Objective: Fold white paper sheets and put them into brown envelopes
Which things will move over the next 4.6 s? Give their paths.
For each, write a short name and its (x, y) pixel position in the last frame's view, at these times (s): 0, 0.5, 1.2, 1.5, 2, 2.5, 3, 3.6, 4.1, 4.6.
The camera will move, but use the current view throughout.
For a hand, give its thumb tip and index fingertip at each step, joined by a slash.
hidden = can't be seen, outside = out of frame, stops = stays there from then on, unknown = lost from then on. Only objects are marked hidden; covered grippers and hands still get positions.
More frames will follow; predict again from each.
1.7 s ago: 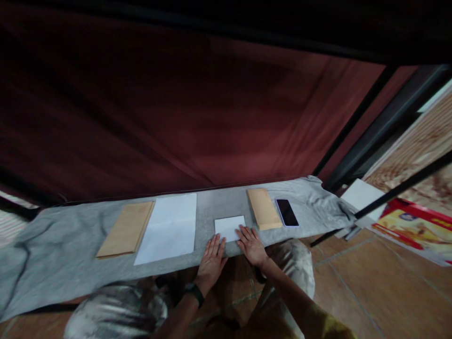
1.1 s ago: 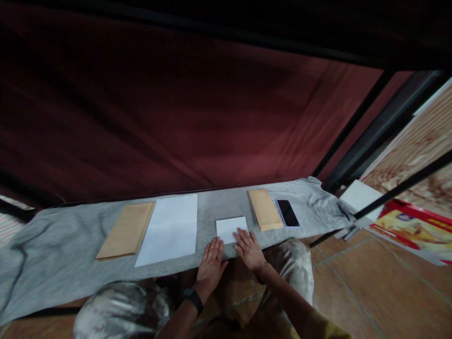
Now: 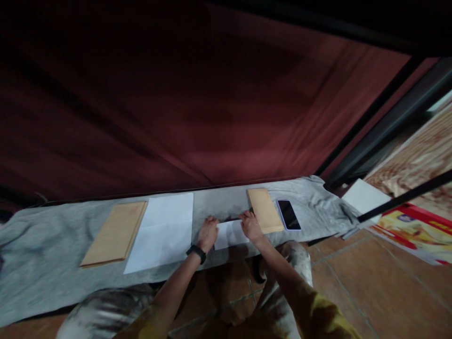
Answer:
left hand: (215, 228)/(219, 226) (214, 242)/(222, 238) (220, 247)/(227, 237) (228, 246)/(227, 232) (223, 251)/(220, 234) (222, 272)/(222, 250) (219, 269)/(223, 250) (215, 265)/(224, 249) (214, 270)/(220, 250) (215, 271)/(217, 253)
right hand: (243, 221)/(237, 217) (250, 236)/(242, 235) (231, 245)/(229, 232) (232, 244)/(228, 232) (232, 239)/(230, 227) (228, 242)/(228, 228) (220, 244)/(215, 234) (236, 238)/(235, 225) (227, 247)/(224, 235) (226, 247)/(223, 235)

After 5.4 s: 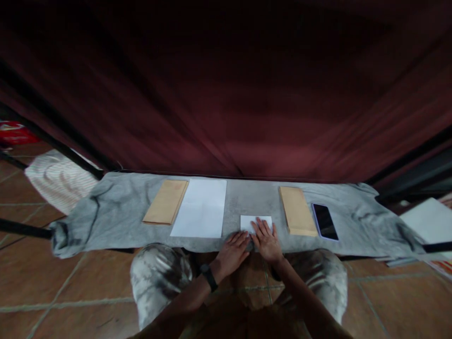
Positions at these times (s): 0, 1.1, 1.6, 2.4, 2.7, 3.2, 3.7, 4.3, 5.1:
left hand: (246, 253)/(249, 239) (253, 231)/(253, 218) (252, 232)/(252, 218) (254, 233)/(252, 218) (253, 234)/(252, 219) (256, 233)/(252, 219) (257, 234)/(255, 220) (254, 234)/(254, 220) (254, 241)/(255, 226)
right hand: (254, 236)/(252, 224) (259, 231)/(258, 220) (256, 229)/(255, 218) (266, 230)/(267, 218) (256, 234)/(254, 222) (260, 234)/(260, 222) (263, 234)/(266, 222) (260, 233)/(259, 222) (263, 233)/(265, 221)

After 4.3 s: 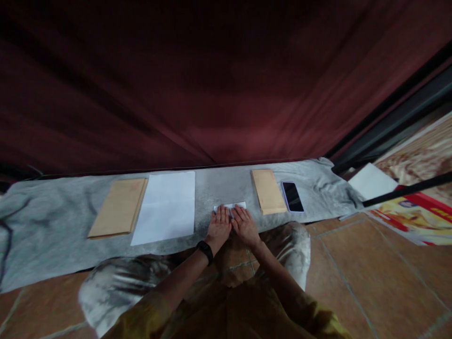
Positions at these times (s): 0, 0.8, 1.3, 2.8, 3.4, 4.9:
left hand: (229, 223)/(228, 209) (228, 231)/(228, 216) (225, 234)/(223, 220) (226, 224)/(220, 209) (221, 229)/(218, 215) (217, 240)/(227, 224)

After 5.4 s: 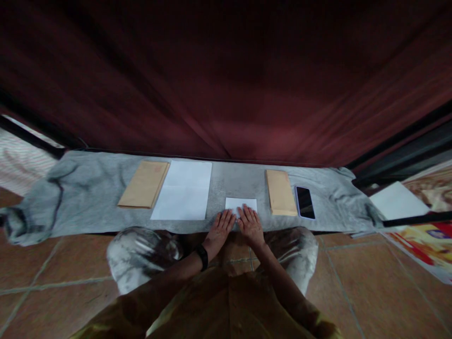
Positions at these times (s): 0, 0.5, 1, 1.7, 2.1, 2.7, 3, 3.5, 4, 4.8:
left hand: (224, 229)/(236, 217) (225, 230)/(237, 217) (226, 230)/(238, 217) (234, 231)/(235, 213) (234, 230)/(234, 212) (235, 213)/(235, 202) (236, 206)/(235, 194) (229, 210)/(228, 198) (233, 203)/(231, 197) (232, 192)/(230, 185)
right hand: (240, 221)/(239, 209) (250, 219)/(250, 207) (254, 208)/(256, 201) (255, 203)/(252, 203) (256, 202)/(257, 192) (243, 207)/(244, 197) (243, 207)/(244, 197) (243, 207)/(245, 197) (244, 207)/(245, 197) (248, 203)/(244, 207)

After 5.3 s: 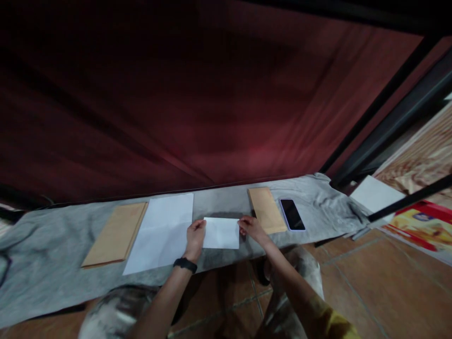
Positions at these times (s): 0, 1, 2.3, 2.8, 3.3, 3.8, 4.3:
left hand: (208, 220)/(207, 223) (211, 221)/(209, 215) (219, 232)/(218, 221) (225, 254)/(216, 234) (223, 257)/(213, 235) (224, 257)/(213, 237) (219, 252)/(215, 235)
right hand: (237, 220)/(239, 227) (223, 228)/(221, 219) (226, 233)/(221, 223) (226, 232)/(224, 221) (232, 229)/(233, 217) (213, 240)/(208, 230) (214, 231)/(212, 221)

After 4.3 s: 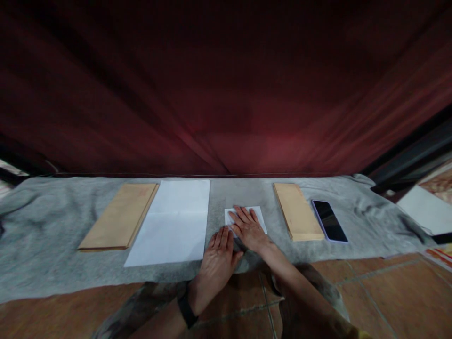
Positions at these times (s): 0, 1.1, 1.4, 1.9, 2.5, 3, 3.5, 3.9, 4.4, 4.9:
brown envelope: (119, 216) (119, 216) (119, 216) (119, 216) (119, 216) (119, 216) (119, 216) (119, 216) (114, 211) (106, 205)
left hand: (237, 253)/(234, 232) (225, 225)/(227, 216) (227, 230)/(232, 217) (233, 221)/(232, 223) (232, 227)/(230, 230) (227, 231)/(224, 220) (239, 244)/(239, 231) (208, 220)/(209, 211) unknown
right hand: (233, 227)/(230, 214) (247, 238)/(243, 223) (248, 238)/(243, 222) (261, 218)/(255, 215) (243, 229)/(236, 216) (240, 234)/(237, 220) (242, 230)/(237, 218) (235, 236)/(231, 221) (235, 236)/(231, 221) (235, 231)/(231, 220)

